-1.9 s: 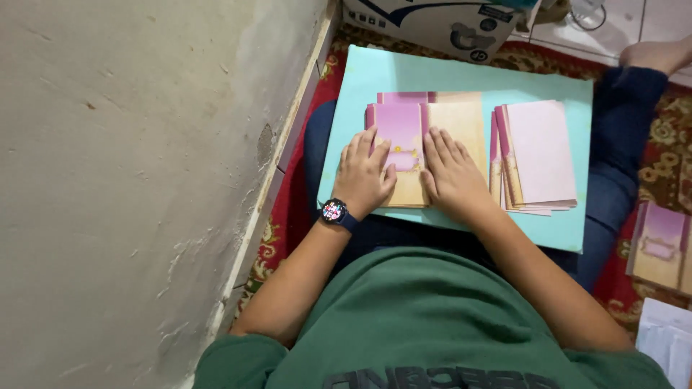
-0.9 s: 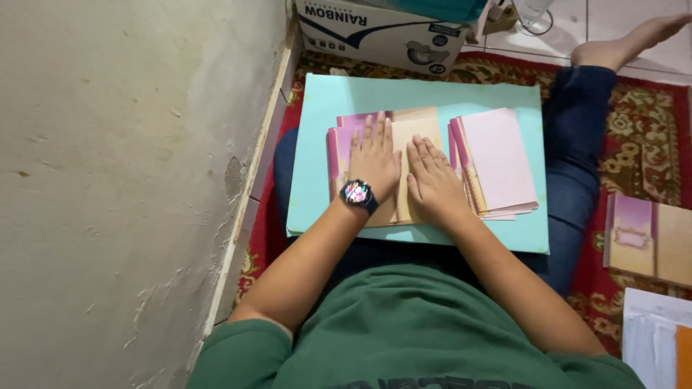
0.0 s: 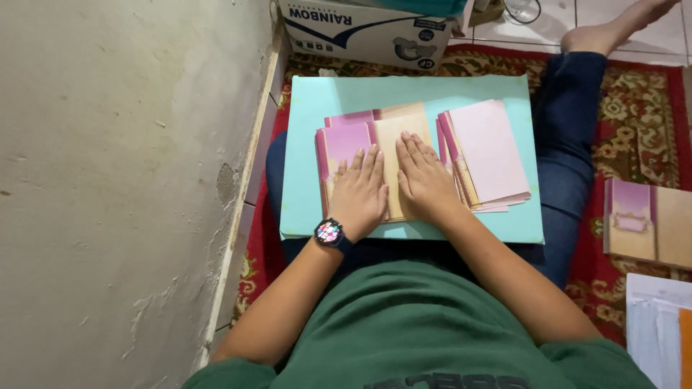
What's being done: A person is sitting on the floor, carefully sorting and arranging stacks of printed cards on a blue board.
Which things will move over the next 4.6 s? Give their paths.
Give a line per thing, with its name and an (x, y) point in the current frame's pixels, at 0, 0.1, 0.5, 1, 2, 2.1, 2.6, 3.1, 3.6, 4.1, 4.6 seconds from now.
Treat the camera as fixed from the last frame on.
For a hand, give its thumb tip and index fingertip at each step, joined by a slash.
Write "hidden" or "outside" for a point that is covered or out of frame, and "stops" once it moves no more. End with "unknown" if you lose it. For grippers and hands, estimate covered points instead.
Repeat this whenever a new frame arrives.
pink and gold folded card: (487, 152) (487, 152) (484, 149) (482, 142) (386, 169) (383, 168) (378, 172) stops
left hand: (386, 185)/(382, 151) (382, 189)/(380, 155) (381, 190)/(379, 155) (379, 190)/(376, 157) (343, 177)/(326, 146) (338, 177)/(320, 141) (353, 178)/(338, 153) (360, 180)/(337, 151) stops
right hand: (400, 174)/(397, 141) (402, 176)/(396, 143) (455, 183)/(497, 148) (484, 172)/(487, 154) (427, 179)/(438, 141) (426, 181)/(437, 144) (391, 201)/(413, 156) (384, 230)/(398, 172) (381, 189)/(372, 155) (367, 170)/(358, 136) (367, 169)/(367, 132)

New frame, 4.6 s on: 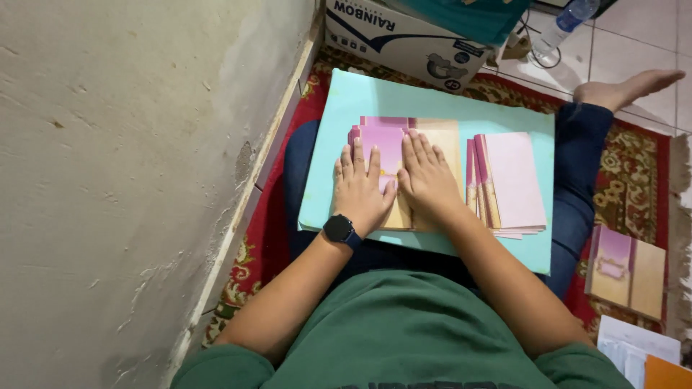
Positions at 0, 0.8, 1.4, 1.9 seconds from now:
left hand: (393, 184)/(375, 150) (388, 183)/(375, 151) (411, 169)/(412, 139) (390, 185)/(384, 156)
right hand: (399, 173)/(404, 138) (396, 172)/(406, 136) (420, 188)/(425, 151) (418, 186)/(423, 151)

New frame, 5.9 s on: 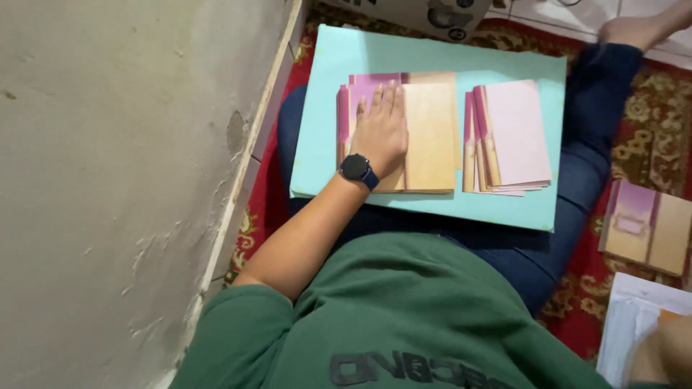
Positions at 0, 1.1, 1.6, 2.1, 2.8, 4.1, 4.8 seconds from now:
pink and gold folded card: (404, 138) (407, 146) (403, 136) (409, 140) (408, 141) (410, 138) (392, 126)
pink and gold folded card: (514, 133) (514, 133) (514, 133) (514, 133) (523, 127) (520, 135) (444, 129)
left hand: (402, 120)/(402, 89) (409, 138)/(416, 104) (410, 163)/(412, 129) (414, 122)/(405, 88) (376, 146)/(362, 115) (389, 153)/(397, 128) (431, 160)/(435, 165)
right hand: (437, 124)/outside (413, 149)/(419, 113) (413, 153)/(421, 116) (414, 154)/(423, 116) (486, 136)/(496, 118) (509, 144)/(558, 119) (457, 141)/(461, 109)

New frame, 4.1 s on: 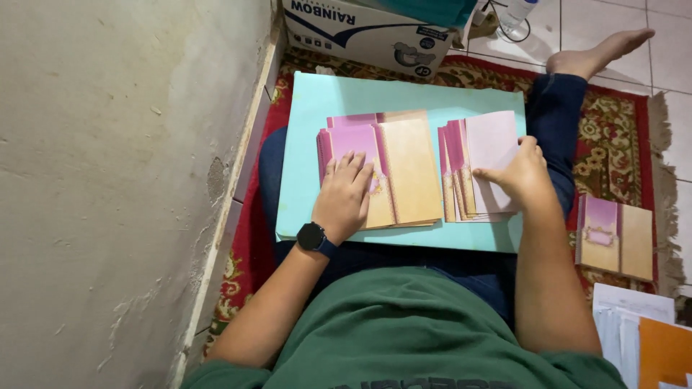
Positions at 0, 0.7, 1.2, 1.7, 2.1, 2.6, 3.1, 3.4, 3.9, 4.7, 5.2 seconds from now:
pink and gold folded card: (385, 173) (365, 168) hidden hidden hidden hidden hidden hidden hidden hidden hidden
pink and gold folded card: (489, 162) (413, 170) (383, 168) (381, 176) (379, 175) (378, 176) (378, 176) (380, 176) (388, 175) (386, 175) (384, 179)
left hand: (367, 187)/(372, 163) (404, 198)/(410, 202) (334, 177)/(331, 182) (379, 237)/(358, 176) (379, 234)/(358, 174) (372, 211)/(356, 175) (373, 211)/(356, 173) (372, 211)/(356, 172) (392, 152)/(383, 119) (387, 159)/(379, 128) (386, 161)/(379, 130)
right hand: (480, 170)/(522, 144) (429, 177)/(430, 145) (429, 193)/(447, 147) (427, 197)/(435, 164) (382, 204)/(368, 179) (370, 179)/(375, 141) (373, 174)/(375, 137) (380, 179)/(385, 145) (400, 179)/(404, 144) stops

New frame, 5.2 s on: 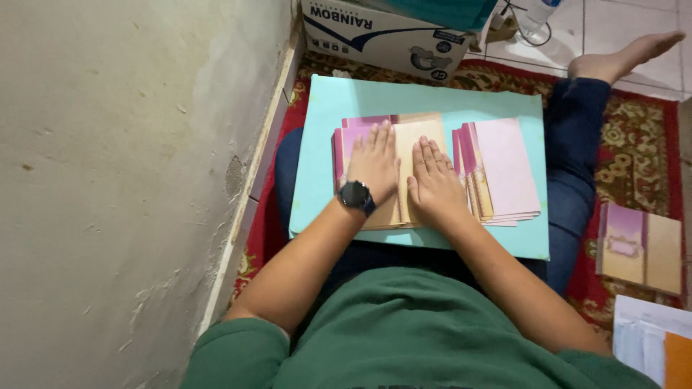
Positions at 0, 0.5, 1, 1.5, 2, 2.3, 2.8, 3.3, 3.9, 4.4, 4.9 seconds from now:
pink and gold folded card: (504, 166) (504, 166) (504, 166) (504, 166) (504, 166) (504, 166) (504, 166) (501, 170) (497, 165) (517, 164) (495, 134)
left hand: (398, 160)/(392, 129) (384, 175)/(378, 146) (384, 176)/(377, 146) (383, 176)/(376, 146) (383, 178)/(375, 149) (395, 167)/(392, 137) (402, 186)/(399, 152) (403, 189)/(401, 155) (403, 189)/(402, 156) (403, 189)/(396, 155) (366, 167)/(375, 135)
right hand: (409, 179)/(414, 145) (396, 180)/(398, 145) (391, 197)/(388, 159) (390, 191)/(386, 154) (405, 158)/(414, 127) (410, 159)/(420, 128) (415, 166)/(421, 137) (476, 193)/(525, 172) (496, 197)/(522, 164) (529, 196)/(563, 148) (508, 172)/(516, 147)

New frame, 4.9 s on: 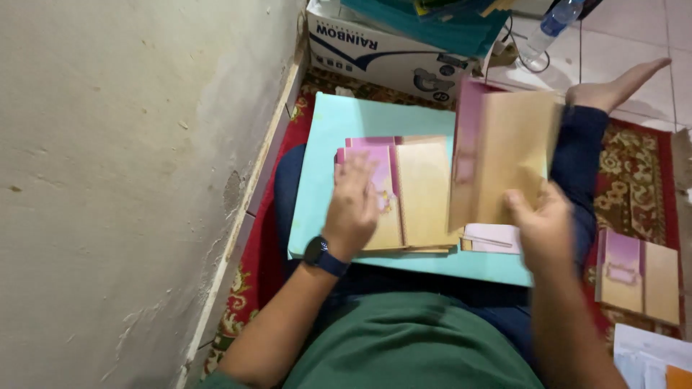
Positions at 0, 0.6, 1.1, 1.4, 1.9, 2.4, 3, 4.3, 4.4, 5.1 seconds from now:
pink and gold folded card: (501, 162) (403, 197) (395, 191) (400, 188) (404, 191) (401, 197) stops
left hand: (370, 191)/(379, 159) (371, 207)/(357, 176) (375, 205)/(356, 172) (378, 203)/(362, 173) (380, 204)/(362, 174) (381, 208)/(363, 174) (382, 211)/(362, 176) (387, 214)/(383, 185) (385, 214)/(380, 185) (384, 215)/(374, 184)
right hand: (513, 199)/(521, 174) (446, 223)/(446, 202) (441, 203)/(441, 212) (443, 205)/(447, 215) (403, 208)/(393, 178) (393, 190)/(396, 155) (398, 176)/(405, 148) (396, 183)/(392, 149) (395, 184)/(393, 150) (412, 189)/(426, 159)

